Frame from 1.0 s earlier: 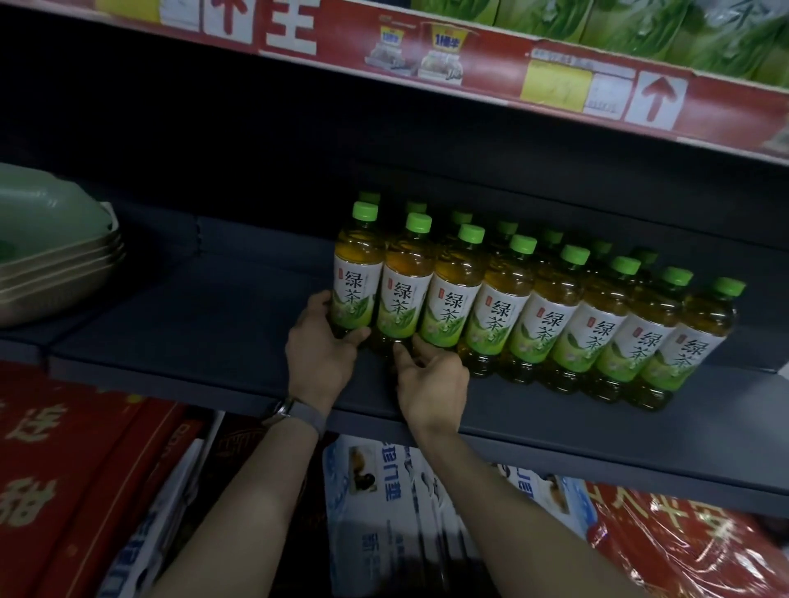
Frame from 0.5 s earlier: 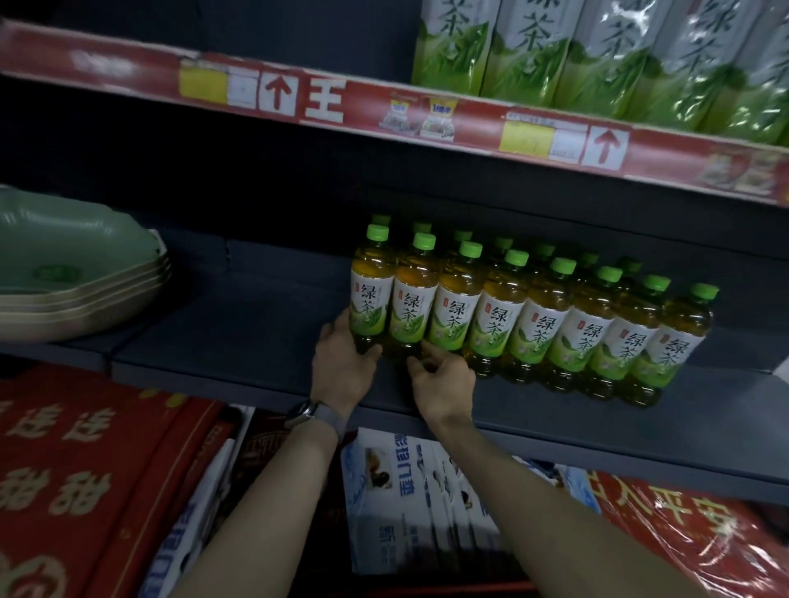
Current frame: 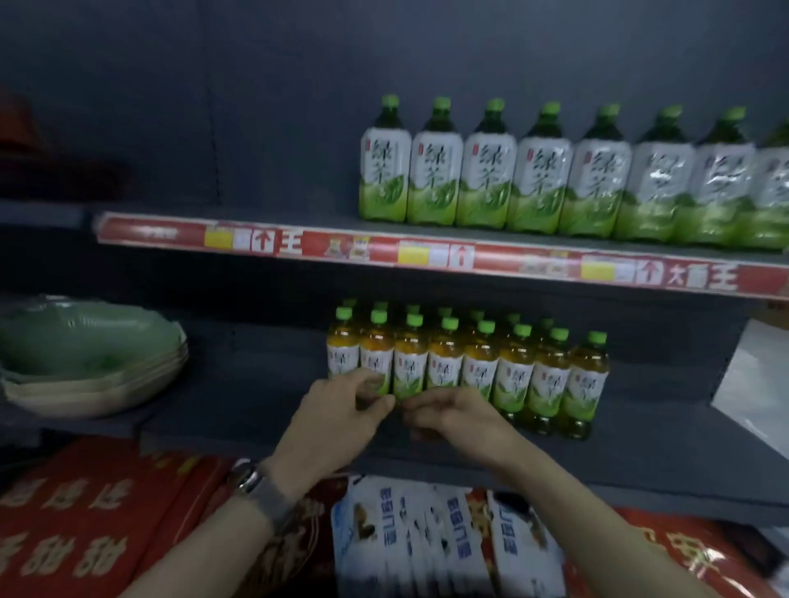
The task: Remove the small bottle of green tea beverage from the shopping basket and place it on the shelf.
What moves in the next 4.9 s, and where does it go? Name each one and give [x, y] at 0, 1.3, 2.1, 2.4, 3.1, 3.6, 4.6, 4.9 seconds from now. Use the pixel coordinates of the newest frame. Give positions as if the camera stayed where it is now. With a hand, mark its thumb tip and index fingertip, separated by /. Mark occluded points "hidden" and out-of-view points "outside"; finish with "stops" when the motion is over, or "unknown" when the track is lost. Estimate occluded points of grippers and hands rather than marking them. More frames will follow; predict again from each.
left hand: [392, 396]/[388, 377] [429, 193]/[364, 173] [428, 196]/[365, 166] [455, 192]/[441, 141] [538, 217]/[509, 228] [534, 217]/[511, 229] [630, 211]/[618, 219] [655, 218]/[693, 184]
right hand: [410, 417]/[402, 409] [475, 191]/[520, 132] [492, 185]/[526, 132] [568, 178]/[589, 152] [580, 198]/[629, 139] [577, 199]/[624, 143] [708, 207]/[753, 151] [706, 220]/[754, 141]

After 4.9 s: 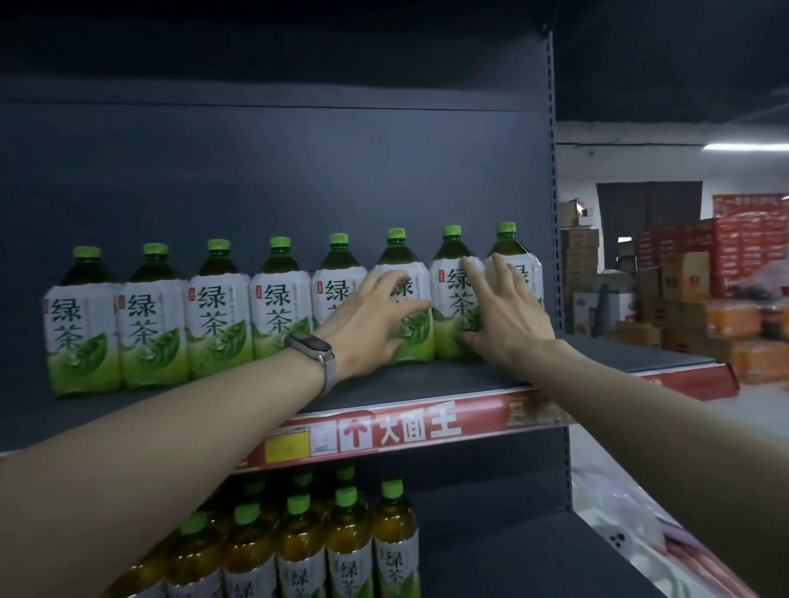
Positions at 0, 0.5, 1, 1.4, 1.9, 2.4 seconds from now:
left hand: [401, 338]/[427, 298] [380, 335]/[431, 299] [404, 339]/[428, 294] [408, 318]/[382, 251] [402, 322]/[381, 257] [399, 321]/[383, 261]
right hand: [454, 332]/[466, 252] [451, 329]/[462, 250] [478, 309]/[498, 240] [488, 327]/[537, 289] [481, 328]/[528, 298] [477, 334]/[511, 317]

